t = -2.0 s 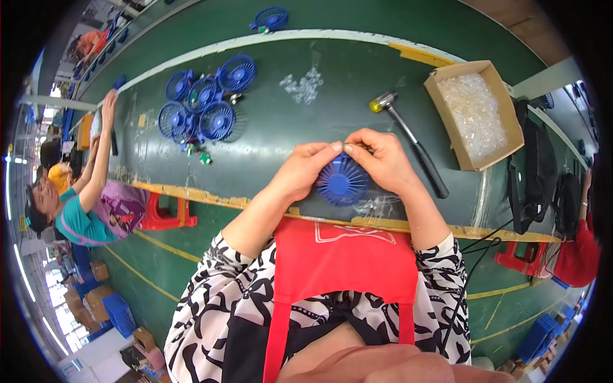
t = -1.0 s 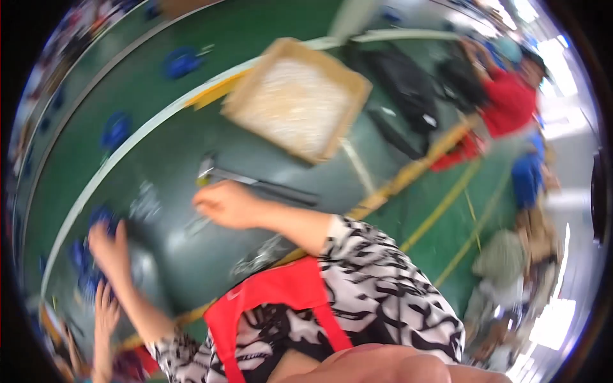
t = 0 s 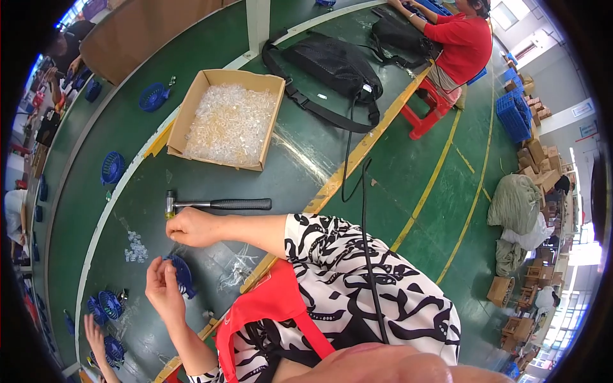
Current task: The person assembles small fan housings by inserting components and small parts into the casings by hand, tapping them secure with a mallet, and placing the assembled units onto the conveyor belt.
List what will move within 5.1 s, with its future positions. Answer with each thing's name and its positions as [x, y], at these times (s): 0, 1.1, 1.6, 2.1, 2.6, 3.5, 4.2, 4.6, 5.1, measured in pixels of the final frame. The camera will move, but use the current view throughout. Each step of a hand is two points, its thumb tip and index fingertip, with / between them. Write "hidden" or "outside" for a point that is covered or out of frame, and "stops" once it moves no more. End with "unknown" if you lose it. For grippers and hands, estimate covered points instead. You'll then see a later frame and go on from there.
blue fan housing: [178, 275] [173, 254] [167, 267] [166, 275] [195, 293] [193, 270] [190, 274] [188, 276] [203, 268]
mallet with yellow tip and black handle: [216, 204] [216, 204] [216, 204] [216, 204] [216, 204] [212, 199] [204, 222] [209, 226] [207, 218]
left hand: [165, 266]/[161, 259] [191, 269]/[183, 260] [197, 268]/[175, 257] [191, 272]/[177, 265] [186, 268]/[186, 263] [186, 244]/[174, 244] unknown
right hand: [175, 237]/[174, 237] [203, 273]/[205, 269] [205, 265]/[205, 265] [201, 268]/[200, 267] [195, 261]/[191, 260] [214, 200]/[214, 192] [199, 236]/[186, 226] [212, 226]/[200, 218] [196, 242]/[200, 242]

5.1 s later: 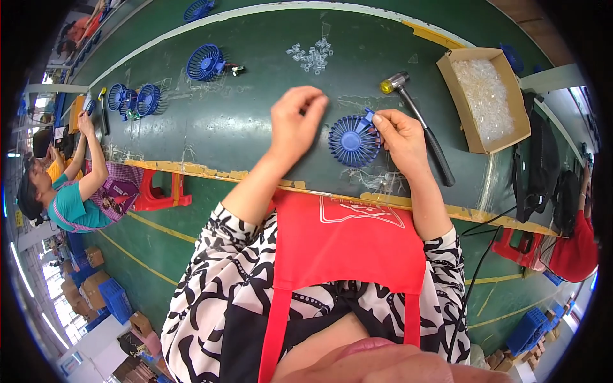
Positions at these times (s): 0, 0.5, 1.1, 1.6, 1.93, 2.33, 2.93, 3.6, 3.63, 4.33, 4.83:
blue fan housing: [353, 141] [354, 144] [355, 160] [354, 161] [348, 155] [338, 145] [390, 5] [527, 64] stops
blue fan housing: [205, 62] [205, 62] [205, 62] [205, 62] [205, 62] [205, 62] [205, 62] [208, 62] [207, 63] [330, 78] [358, 105]
left hand: [328, 104]/[321, 94] [319, 79]/[313, 79] [344, 123]/[348, 116] [347, 128]/[351, 121] [346, 119]/[352, 120] [340, 107]/[345, 110] [399, 10]/outside [211, 82]/[207, 69] [215, 82]/[209, 69] [339, 118]/[338, 103] [357, 127]/[360, 108]
right hand: [374, 119]/[370, 122] [374, 121]/[371, 121] [368, 127]/[362, 131] [361, 128]/[358, 131] [364, 124]/[360, 129] [362, 111]/[363, 111] [366, 104]/[364, 98] [373, 98]/[368, 93] [374, 97]/[369, 92] [365, 120]/[361, 110] [367, 144]/[368, 134]

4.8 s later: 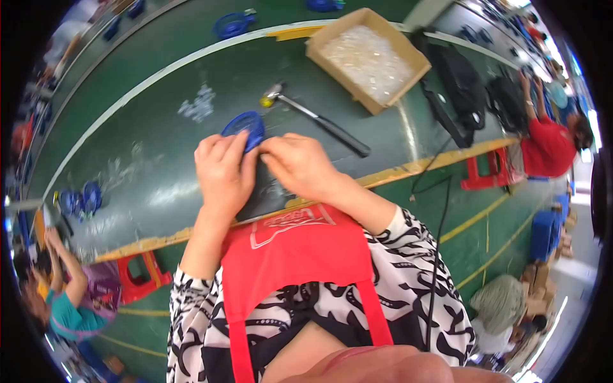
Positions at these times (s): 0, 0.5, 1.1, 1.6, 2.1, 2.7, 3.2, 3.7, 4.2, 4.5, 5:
blue fan housing: [243, 132] [265, 178] [268, 175] [262, 158] [264, 141] [261, 143] [261, 149] [267, 150] [270, 155] [270, 154] [281, 163]
mallet with yellow tip and black handle: [316, 119] [316, 119] [316, 119] [316, 123] [325, 116] [306, 129] [318, 116] stops
left hand: [253, 150]/[246, 134] [246, 153]/[250, 152] [249, 144]/[255, 148] [262, 127]/[258, 130] [282, 162]/[252, 122] [285, 162]/[236, 122] [285, 167]/[240, 125] [278, 161]/[252, 126] [207, 123]/[201, 125] [204, 126]/[204, 123] [245, 137]/[248, 131]
right hand: [268, 160]/[265, 151] [273, 160]/[276, 157] [279, 156]/[283, 157] [299, 127]/[304, 119] [321, 124]/[326, 114] [316, 133]/[307, 114] [283, 124]/[282, 119] [282, 128]/[281, 129] [281, 132]/[282, 130] [282, 131]/[282, 127] [282, 128]/[278, 131]

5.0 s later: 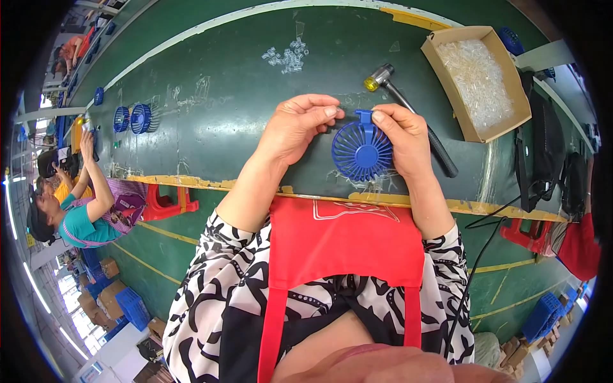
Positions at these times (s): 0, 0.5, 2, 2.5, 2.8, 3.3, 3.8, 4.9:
blue fan housing: [362, 150] [355, 151] [342, 134] outside [451, 9] stops
blue fan housing: [141, 119] [141, 119] [141, 119] [141, 119] [141, 119] [137, 125] [157, 110] [336, 113]
left hand: [331, 108]/[336, 102] [338, 115]/[342, 108] [329, 104]/[335, 108] outside [345, 21]/[340, 4] [165, 96]/[147, 101] [161, 112]/[159, 112] [349, 149]/[348, 130]
right hand: [373, 115]/[367, 115] [366, 120]/[361, 120] [352, 106]/[349, 103] [350, 95]/[347, 90] [361, 97]/[356, 91] [365, 93]/[359, 86] [351, 96]/[346, 90] [375, 116]/[370, 112]

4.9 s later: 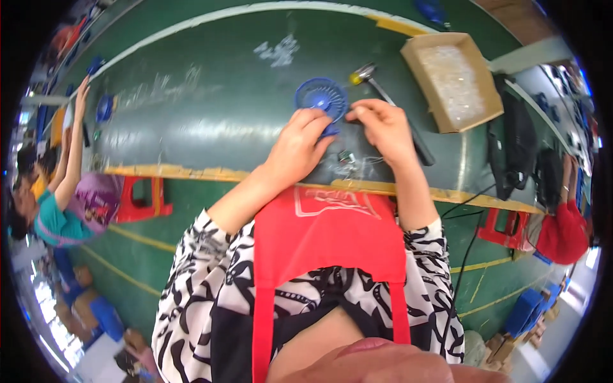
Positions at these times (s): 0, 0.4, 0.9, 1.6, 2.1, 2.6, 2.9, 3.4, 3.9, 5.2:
blue fan housing: [321, 101] [313, 93] [305, 91] [317, 149] [316, 143] [304, 108] [308, 107] [305, 110] [306, 113] [332, 126]
mallet with yellow tip and black handle: [396, 111] [396, 111] [396, 111] [396, 111] [396, 111] [378, 108] [359, 118] [365, 121] [390, 106] [390, 106]
left hand: [329, 140]/[330, 121] [321, 134]/[320, 118] [319, 122]/[316, 102] [325, 114]/[330, 117] [336, 108]/[333, 112] [322, 131]/[294, 84] [326, 131]/[288, 79] [325, 134]/[290, 83] [325, 139]/[293, 84] [266, 78]/[263, 80]
right hand: [355, 109]/[349, 106] [330, 138]/[333, 130] [330, 130]/[329, 131] [346, 125]/[346, 122] [359, 113]/[362, 107] [375, 112]/[381, 102] [350, 114]/[351, 96] [358, 118]/[358, 96] [336, 103]/[336, 101] [326, 104]/[326, 101]

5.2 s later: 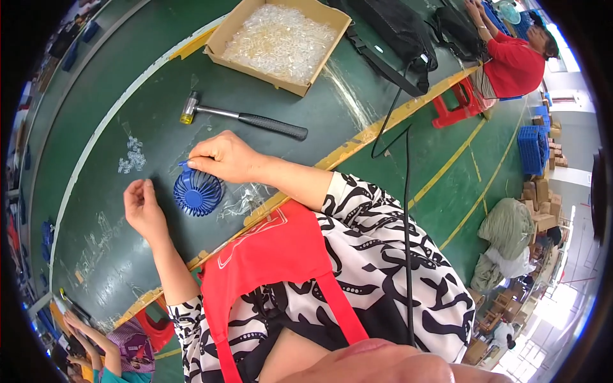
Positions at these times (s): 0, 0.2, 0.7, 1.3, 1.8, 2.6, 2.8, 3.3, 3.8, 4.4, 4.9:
blue fan housing: [198, 191] [199, 188] [214, 203] [215, 207] [212, 207] [210, 210] [211, 210] [211, 207] [163, 200] [110, 39] [158, 51]
left hand: [145, 179]/[145, 181] [163, 180]/[161, 172] [178, 190]/[176, 179] [181, 194]/[178, 185] [181, 191]/[183, 179] [180, 182]/[185, 180] [184, 178]/[192, 178] [186, 171]/[193, 171] [134, 162]/[142, 155] [107, 43]/[107, 35] [159, 44]/[159, 34]
right hand: [193, 165]/[192, 161] [192, 164]/[192, 160] [195, 176]/[194, 177] [194, 178]/[195, 181] [191, 184]/[193, 182] [205, 177]/[202, 176] [210, 178]/[206, 178] [215, 174]/[211, 173] [163, 168]/[158, 161] [171, 167]/[163, 163] [176, 165]/[171, 162]

